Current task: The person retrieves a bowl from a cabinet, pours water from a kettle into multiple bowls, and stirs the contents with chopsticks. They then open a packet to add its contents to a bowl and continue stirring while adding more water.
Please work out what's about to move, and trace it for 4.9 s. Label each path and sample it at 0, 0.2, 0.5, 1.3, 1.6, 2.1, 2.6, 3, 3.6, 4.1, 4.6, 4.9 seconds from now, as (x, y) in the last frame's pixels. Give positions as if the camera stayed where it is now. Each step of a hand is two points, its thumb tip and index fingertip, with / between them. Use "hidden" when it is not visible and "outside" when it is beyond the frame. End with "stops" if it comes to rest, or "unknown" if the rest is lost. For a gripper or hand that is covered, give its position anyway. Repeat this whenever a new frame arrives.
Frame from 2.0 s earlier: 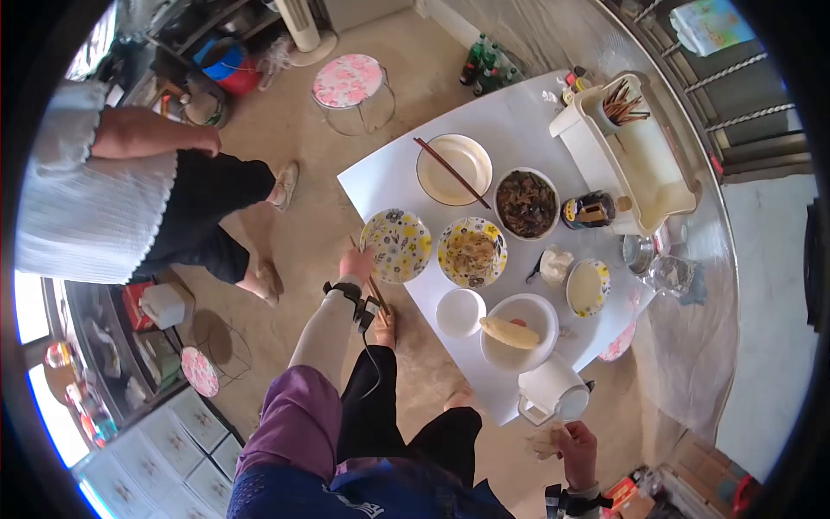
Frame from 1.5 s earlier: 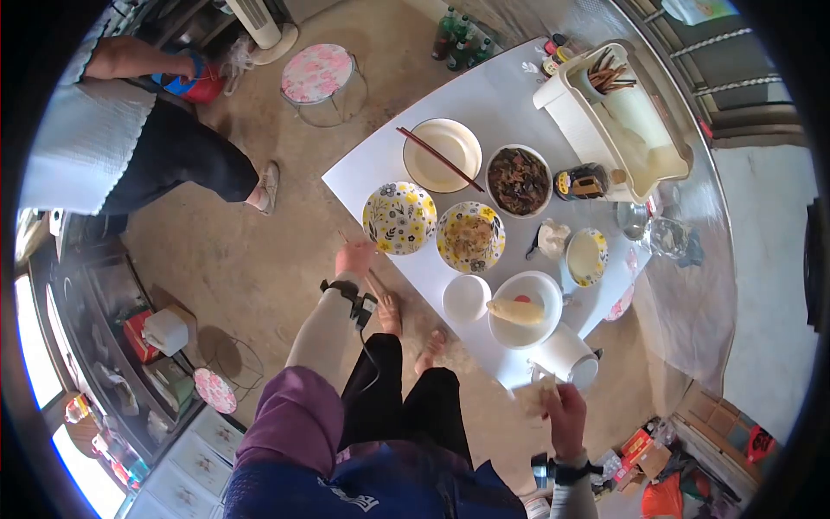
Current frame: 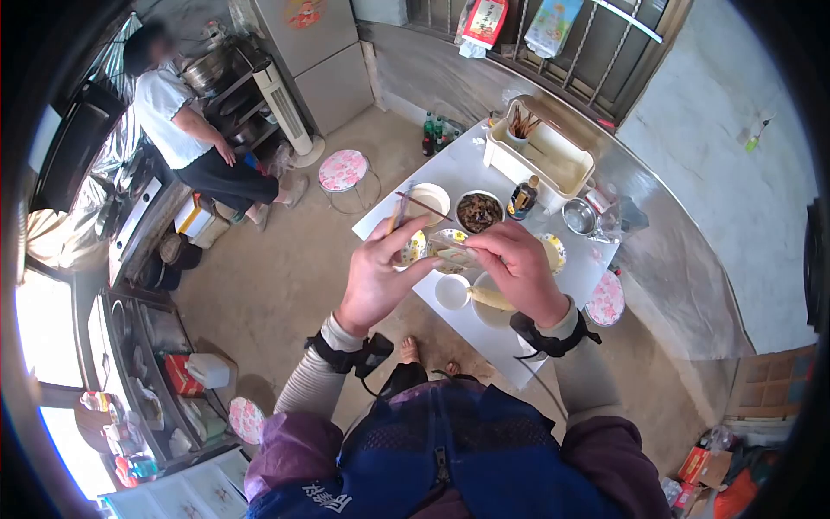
clear plastic food packet: (450, 254) (446, 265) (455, 271) (502, 342) (530, 383) (551, 363) (548, 353) (533, 354) (508, 387) (499, 383) (419, 266) (399, 252)
pair of brown wooden chopsticks: (397, 215) (429, 217) (395, 217) (399, 356) (413, 427) (467, 380) (469, 370) (444, 374) (406, 403) (387, 401) (389, 241) (381, 230)
left hand: (432, 262)/(427, 227) (438, 259)/(441, 242) (442, 270)/(446, 262) (476, 401)/(480, 384) (495, 468)/(514, 455) (543, 418)/(553, 406) (542, 412)/(546, 401) (523, 419)/(530, 403) (493, 440)/(497, 424) (477, 422)/(485, 410) (415, 269)/(413, 261) (395, 245)/(395, 244)
right hand: (479, 250)/(474, 243) (462, 251)/(458, 243) (477, 258)/(479, 247) (531, 380)/(538, 381) (551, 436)/(565, 440) (563, 403)/(579, 406) (570, 395)/(586, 394) (556, 405)/(570, 398) (532, 389)/(542, 410) (506, 438)/(516, 425) (425, 261)/(430, 255) (404, 241)/(407, 240)

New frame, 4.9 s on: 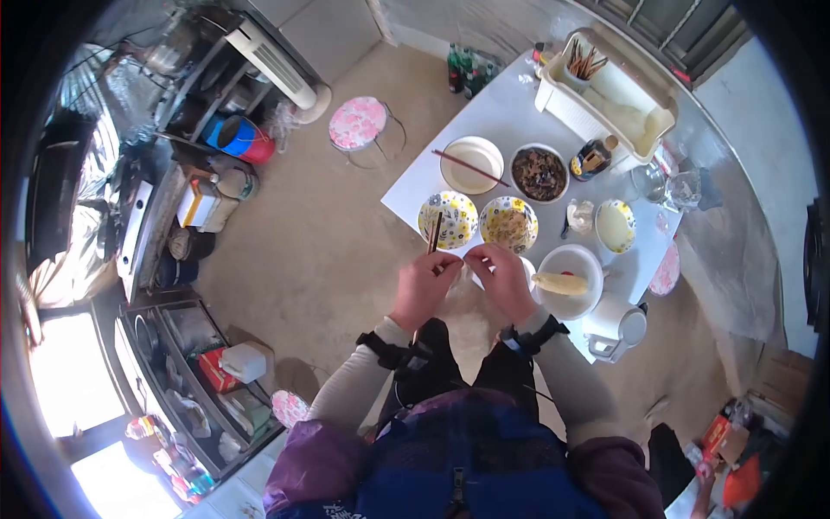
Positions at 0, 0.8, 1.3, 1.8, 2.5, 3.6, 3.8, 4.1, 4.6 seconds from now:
clear plastic food packet: (463, 276) (445, 239) (440, 233) (445, 228) (445, 222) (441, 230) (438, 233) (432, 236) (439, 226)
pair of brown wooden chopsticks: (433, 243) (416, 255) (424, 253) (419, 251) (416, 249) (412, 249) (412, 251) (412, 253) (406, 244)
left hand: (457, 266)/(456, 261) (431, 224)/(432, 228) (432, 218)/(431, 221) (434, 221)/(431, 230) (433, 218)/(429, 226) (431, 218)/(424, 227) (430, 214)/(425, 226) (427, 214)/(424, 227) (425, 207)/(424, 217)
right hand: (471, 261)/(473, 256) (466, 230)/(468, 236) (459, 229)/(455, 234) (461, 224)/(457, 233) (463, 215)/(462, 226) (461, 224)/(460, 232) (457, 229)/(457, 237) (450, 237)/(451, 241) (452, 235)/(453, 239)

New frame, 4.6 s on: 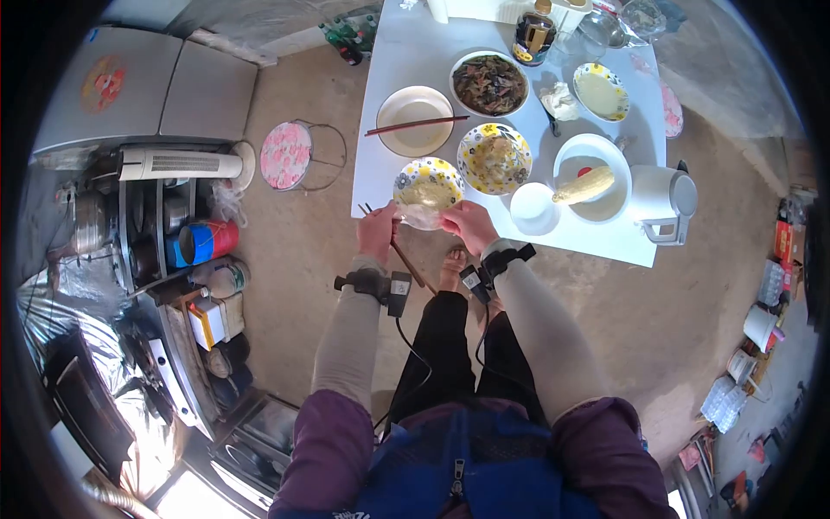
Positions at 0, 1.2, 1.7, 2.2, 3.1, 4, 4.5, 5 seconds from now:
clear plastic food packet: (420, 211) (464, 208) (554, 389) (489, 492) (486, 461) hidden hidden hidden
pair of brown wooden chopsticks: (399, 252) (415, 239) (525, 301) (537, 444) (544, 487) (362, 406) (322, 376) (349, 380)
left hand: (392, 202)/(399, 212) (456, 190)/(455, 190) (569, 289)/(568, 281) (565, 441)/(576, 429) (555, 480)/(555, 474) (387, 401)/(391, 394) (338, 368)/(343, 363) (365, 367)/(370, 364)
right hand: (441, 212)/(445, 215) (490, 216)/(481, 212) (555, 402)/(553, 397) (485, 495)/(484, 493) (481, 466)/(479, 464) (558, 444)/(557, 440) (665, 294)/(673, 292) (670, 230)/(671, 229)

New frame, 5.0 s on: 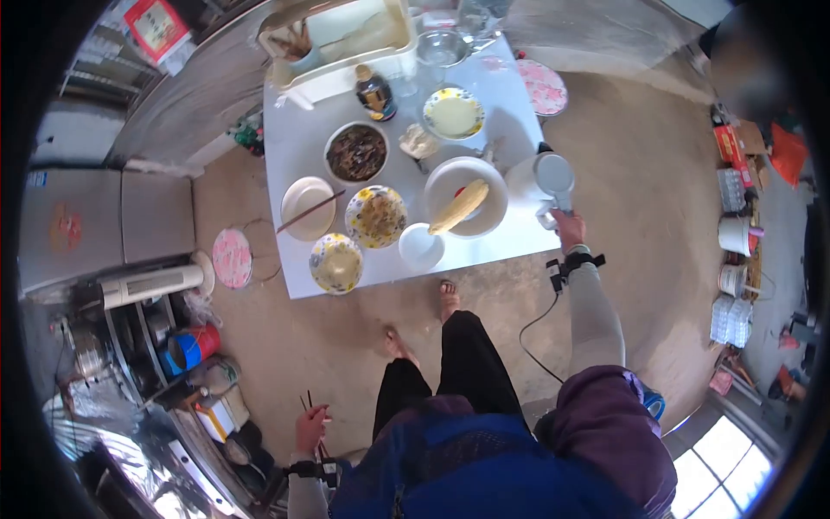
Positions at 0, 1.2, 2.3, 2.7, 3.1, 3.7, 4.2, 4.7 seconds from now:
pair of brown wooden chopsticks: (314, 423) (274, 436) (273, 431) (273, 429) (275, 430) (287, 425) (276, 413) (286, 387)
white electric kettle with grey lid: (542, 180) (363, 317) (354, 317) (359, 321) (356, 322) (357, 319) (367, 315) (514, 265)
left hand: (322, 410)/(327, 407) (277, 425)/(282, 422) (274, 420)/(280, 417) (275, 419)/(280, 416) (276, 419)/(281, 415) (276, 404)/(267, 389) (269, 395)/(273, 375) (272, 367)/(274, 347)
right hand: (551, 208)/(556, 205) (368, 327)/(381, 318) (350, 322)/(367, 315) (355, 325)/(372, 318) (351, 327)/(369, 318) (353, 324)/(371, 316) (387, 342)/(395, 329) (525, 305)/(533, 294)

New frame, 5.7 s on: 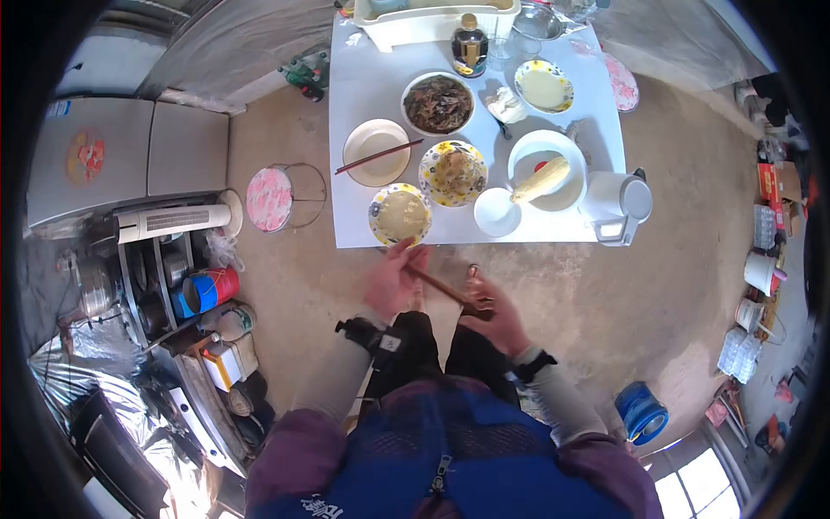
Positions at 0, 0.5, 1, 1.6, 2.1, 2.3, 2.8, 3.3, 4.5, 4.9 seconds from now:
pair of brown wooden chopsticks: (444, 288) (414, 254) (397, 269) (389, 244) (399, 248) (377, 253) (385, 235) (380, 246) stops
left hand: (402, 252)/(411, 239) (348, 273)/(353, 263) (310, 352)/(316, 351) (330, 397)/(336, 401) (335, 411)/(340, 419) (336, 411)/(341, 418) (334, 414)/(338, 417) (331, 421)/(339, 411) (328, 409)/(338, 401) (327, 406)/(337, 398)
right hand: (472, 311)/(483, 279) (411, 265)/(407, 255) (398, 278)/(390, 269) (391, 265)/(382, 255) (397, 268)/(388, 258) (382, 270)/(375, 261) (385, 245)/(375, 234) (386, 258)/(375, 250) (381, 256)/(372, 244) (383, 260)/(374, 251)

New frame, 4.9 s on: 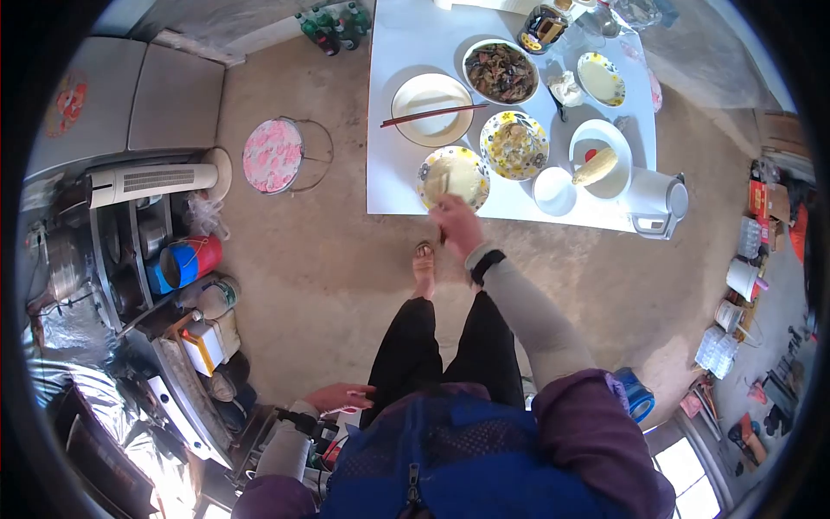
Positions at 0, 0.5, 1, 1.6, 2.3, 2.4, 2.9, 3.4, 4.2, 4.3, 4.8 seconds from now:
pair of brown wooden chopsticks: (444, 208) (465, 207) (451, 233) (456, 236) (477, 246) (474, 249) (457, 252) (414, 267) (365, 280) (365, 275) (364, 268)
white electric kettle with grey lid: (656, 199) (656, 199) (656, 199) (656, 199) (663, 199) (660, 198) (659, 216) (603, 263) (523, 263) stops
left hand: (368, 404)/(372, 392) (370, 409)/(375, 403) (371, 394)/(376, 391) (433, 254)/(449, 263) (482, 232)/(489, 239) (481, 235)/(487, 240) (464, 250)/(471, 253) (419, 270)/(429, 272) (368, 283)/(382, 283) (369, 279)/(383, 281) (369, 271)/(382, 275)
right hand: (447, 232)/(438, 220) (458, 233)/(452, 221) (451, 247)/(443, 237) (451, 267)/(447, 250) (656, 224)/(671, 228) (654, 219)/(661, 224) (662, 242)/(663, 238) (622, 288)/(623, 276) (530, 268)/(542, 263) stops

